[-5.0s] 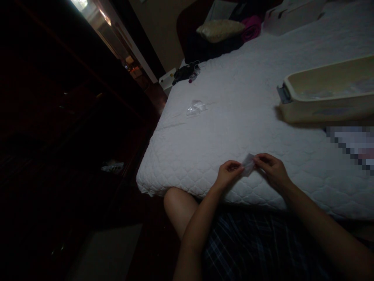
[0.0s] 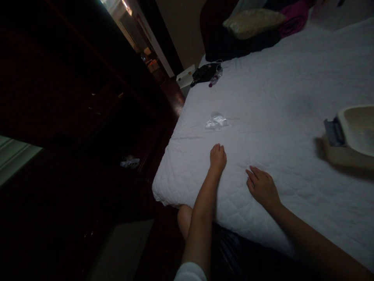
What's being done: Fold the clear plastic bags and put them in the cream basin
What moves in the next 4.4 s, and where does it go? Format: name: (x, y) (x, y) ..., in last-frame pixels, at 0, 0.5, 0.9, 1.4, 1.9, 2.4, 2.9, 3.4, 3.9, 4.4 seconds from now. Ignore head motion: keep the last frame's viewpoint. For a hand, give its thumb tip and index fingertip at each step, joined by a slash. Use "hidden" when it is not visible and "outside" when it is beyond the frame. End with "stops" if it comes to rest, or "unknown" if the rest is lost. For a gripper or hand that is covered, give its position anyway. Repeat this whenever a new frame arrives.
crinkled clear plastic bag: (219, 119) (217, 117) (234, 137) (247, 180) (248, 188) (254, 196) (253, 205) (259, 208) (260, 195) (258, 205)
left hand: (223, 152)/(223, 147) (221, 127)/(223, 122) (236, 145)/(237, 144) (240, 185)/(239, 183) (240, 194)/(234, 190) (241, 201)/(235, 192) (243, 199)/(236, 195) (242, 207)/(237, 189) (245, 206)/(241, 191) (240, 198)/(237, 191)
right hand: (249, 178)/(246, 171) (249, 178)/(245, 172) (249, 178)/(246, 171) (249, 179)/(248, 175) (263, 185)/(258, 178) (277, 197)/(278, 187) (257, 204)/(254, 186) (267, 200)/(269, 196) (272, 205)/(280, 201) (278, 210)/(284, 204)

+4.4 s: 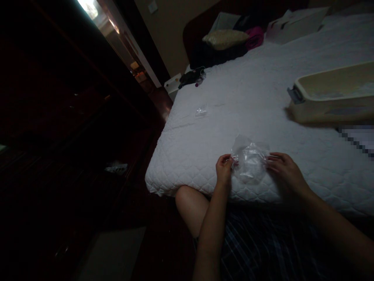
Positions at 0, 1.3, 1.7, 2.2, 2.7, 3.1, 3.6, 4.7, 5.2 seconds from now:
crinkled clear plastic bag: (250, 160) (254, 172) (260, 171) (254, 169) (254, 161) (257, 160) (260, 157) (257, 156) (253, 154)
left hand: (234, 157)/(230, 156) (221, 152)/(234, 154) (246, 167)/(243, 158) (234, 155)/(234, 158) (235, 156)/(228, 152) (247, 168)/(249, 163) (245, 166)/(247, 162) (244, 165)/(245, 161) (244, 166)/(243, 160)
right hand: (267, 160)/(271, 155) (261, 151)/(260, 152) (264, 145)/(265, 150) (260, 152)/(261, 151) (264, 143)/(264, 142) (262, 146)/(261, 143) (293, 146)/(288, 142) (335, 146)/(335, 140) (271, 150)/(268, 149)

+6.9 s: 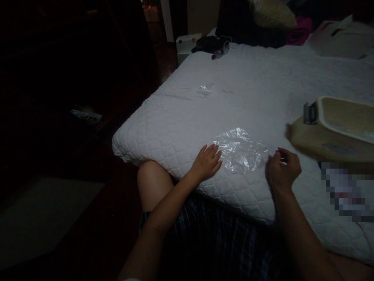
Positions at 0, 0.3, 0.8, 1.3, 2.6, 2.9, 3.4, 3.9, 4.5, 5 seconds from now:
left hand: (222, 162)/(222, 153) (222, 162)/(221, 151) (221, 159)/(219, 151) (221, 158)/(219, 153) (221, 158)/(219, 150) (224, 160)/(219, 150) (222, 159)/(219, 147) (225, 164)/(224, 154) (219, 163)/(227, 155) (220, 164)/(222, 164)
right hand: (277, 154)/(276, 149) (233, 167)/(233, 153) (271, 194)/(267, 187) (251, 152)/(250, 142) (242, 170)/(235, 164) (243, 160)/(243, 151) (240, 161)/(239, 151) (244, 178)/(239, 173) (240, 168)/(233, 162) (235, 180)/(225, 174)

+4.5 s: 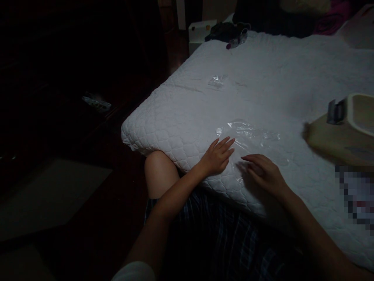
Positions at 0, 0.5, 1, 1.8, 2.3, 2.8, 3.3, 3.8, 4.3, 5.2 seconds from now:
left hand: (228, 159)/(236, 151) (229, 159)/(230, 160) (229, 160)/(234, 157) (229, 162)/(230, 158) (230, 161)/(231, 157) (229, 161)/(231, 158) (227, 160)/(235, 155) (231, 158)/(237, 154) (232, 158)/(236, 154) (237, 169)/(231, 167)
right hand: (250, 165)/(243, 158) (243, 177)/(233, 170) (241, 177)/(233, 173) (245, 168)/(241, 166) (246, 164)/(244, 161) (247, 162)/(245, 160) (248, 158)/(248, 154) (247, 158)/(248, 154) (246, 158)/(247, 153) (247, 158)/(252, 155)

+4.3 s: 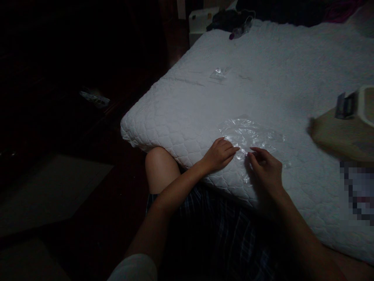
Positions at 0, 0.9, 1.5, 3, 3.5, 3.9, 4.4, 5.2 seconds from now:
left hand: (234, 154)/(239, 150) (239, 165)/(233, 163) (238, 164)/(232, 162) (236, 169)/(232, 168) (237, 169)/(233, 167) (236, 171)/(237, 165) stops
right hand: (249, 154)/(249, 149) (250, 154)/(255, 150) (247, 156)/(245, 154) (253, 173)/(246, 165) (249, 162)/(248, 159) (249, 159)/(253, 153) (252, 156)/(249, 150) (250, 155)/(244, 148)

